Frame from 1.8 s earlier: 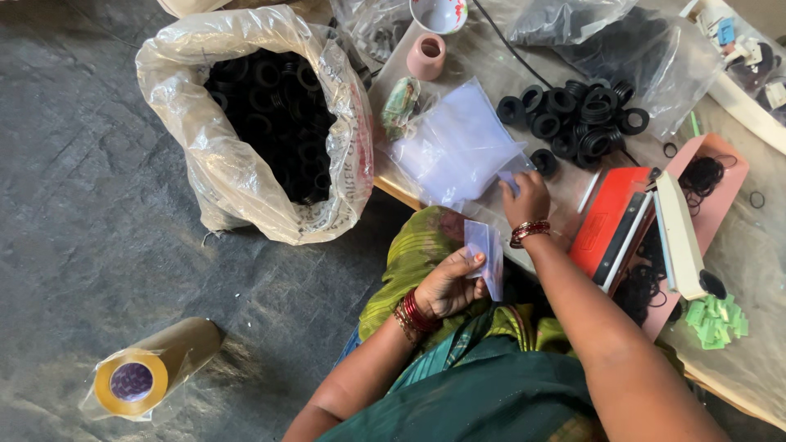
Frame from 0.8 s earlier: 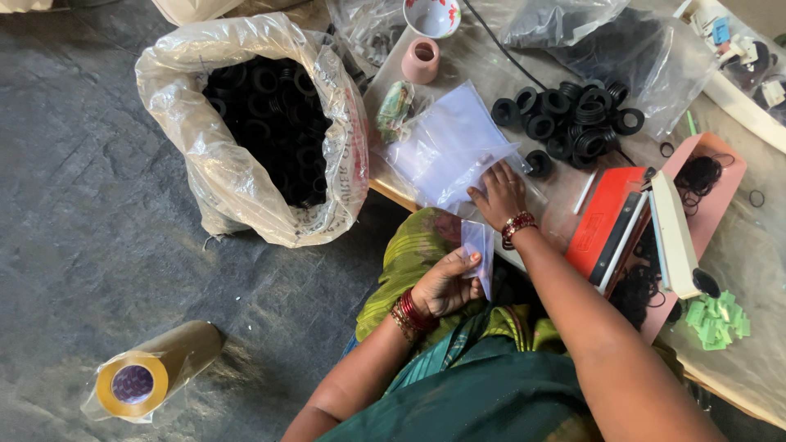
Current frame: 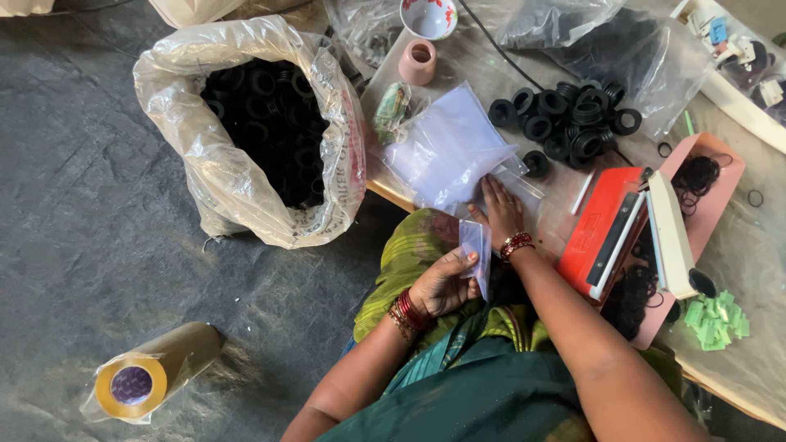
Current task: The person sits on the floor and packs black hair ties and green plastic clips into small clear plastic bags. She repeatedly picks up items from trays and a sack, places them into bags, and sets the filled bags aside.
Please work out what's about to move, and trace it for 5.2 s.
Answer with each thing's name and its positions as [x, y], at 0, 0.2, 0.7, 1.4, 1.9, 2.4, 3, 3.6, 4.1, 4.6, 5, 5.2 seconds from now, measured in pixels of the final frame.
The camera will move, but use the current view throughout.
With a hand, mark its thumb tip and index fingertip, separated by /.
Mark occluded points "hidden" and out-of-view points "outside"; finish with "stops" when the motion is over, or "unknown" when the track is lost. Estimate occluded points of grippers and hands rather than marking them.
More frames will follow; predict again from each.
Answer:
small clear plastic bag: [475, 253] [472, 251] [472, 250] [473, 253] [471, 252] [469, 252] [464, 252] [457, 250] [507, 287] [529, 295] [538, 293] [554, 303]
black ribbed rubber ring: [536, 163] [536, 163] [536, 163] [536, 163] [536, 163] [536, 163] [536, 163] [539, 232] [542, 291] [591, 321] stops
small clear plastic bag: [511, 190] [510, 190] [500, 195] [502, 176] [485, 171] hidden hidden hidden hidden hidden hidden hidden
left hand: [472, 255]/[477, 255] [471, 253]/[476, 254] [468, 253]/[472, 254] [469, 252]/[472, 255] [470, 255]/[471, 258] [468, 257]/[468, 260] [461, 253]/[465, 253] [451, 247]/[461, 255] [491, 266]/[504, 269] [521, 272]/[517, 279] [518, 274]/[501, 249] [538, 303]/[533, 276]
right hand: [469, 207]/[485, 177] [469, 213]/[486, 180] [484, 215]/[496, 194] [501, 195]/[503, 198] [470, 187]/[474, 159] [447, 182]/[448, 147] [453, 181]/[461, 152] [521, 194]/[528, 165] [530, 291]/[521, 283] [573, 305]/[561, 298] [565, 309]/[569, 308] [560, 308]/[564, 311]

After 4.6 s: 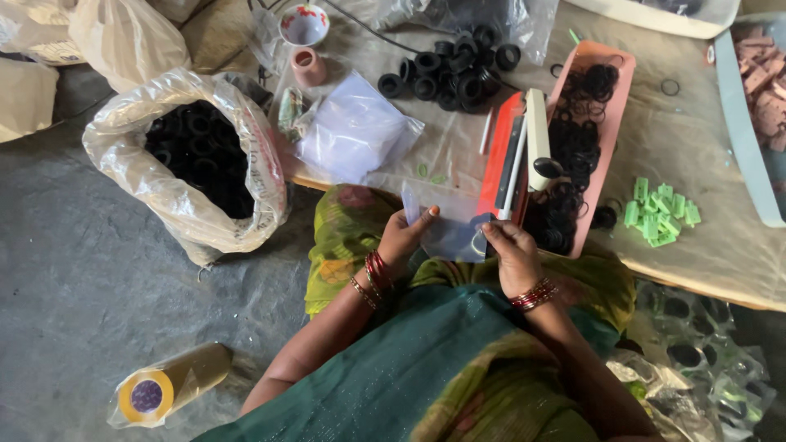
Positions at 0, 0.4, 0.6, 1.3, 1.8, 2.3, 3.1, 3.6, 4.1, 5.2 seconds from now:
small clear plastic bag: [450, 230] [456, 225] [473, 229] [466, 218] [467, 224] [461, 224] [464, 223] [460, 220] [467, 225] [457, 217]
left hand: [433, 210]/[438, 218] [427, 212]/[408, 195] [452, 232]/[438, 209] [468, 244]/[463, 228] [459, 239]/[454, 235] [453, 238]/[452, 233] [464, 253]/[463, 244] [473, 259]/[473, 250] [461, 247]/[460, 242] [469, 244]/[468, 239]
right hand: [489, 226]/[482, 224] [490, 233]/[495, 232] [485, 233]/[492, 236] [471, 233]/[470, 239] [468, 235]/[471, 240] [473, 241]/[486, 242] [474, 238]/[480, 242] [471, 239]/[490, 232] [470, 240]/[487, 231] [492, 243]/[499, 229]

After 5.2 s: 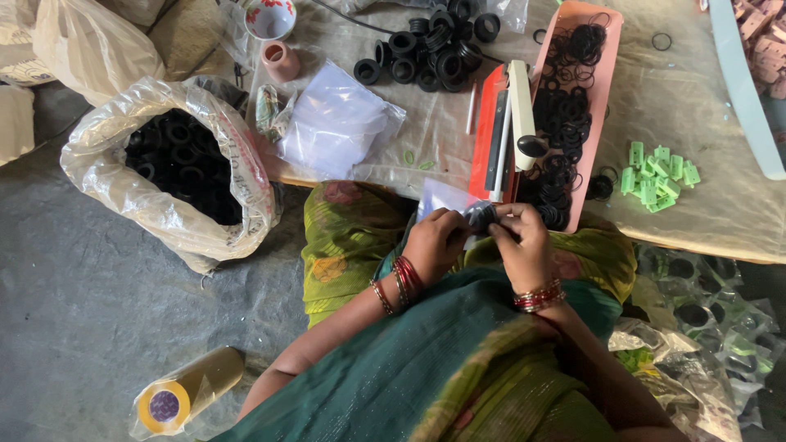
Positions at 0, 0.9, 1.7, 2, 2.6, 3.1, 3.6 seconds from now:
small clear plastic bag: [451, 205] [460, 220] [440, 211] stops
black ribbed rubber ring: [480, 217] [463, 224] [447, 214] [440, 210] [441, 202] stops
thin black hair tie: hidden hidden hidden hidden [559, 170] [589, 178] [622, 188]
left hand: [465, 232]/[464, 227] [452, 220]/[443, 217] [427, 215]/[441, 191] stops
right hand: [491, 227]/[497, 212] [475, 222]/[487, 206] [525, 206]/[530, 198] [527, 207]/[537, 202] [559, 173]/[560, 169] [551, 143]/[550, 132] [646, 180]/[633, 174]

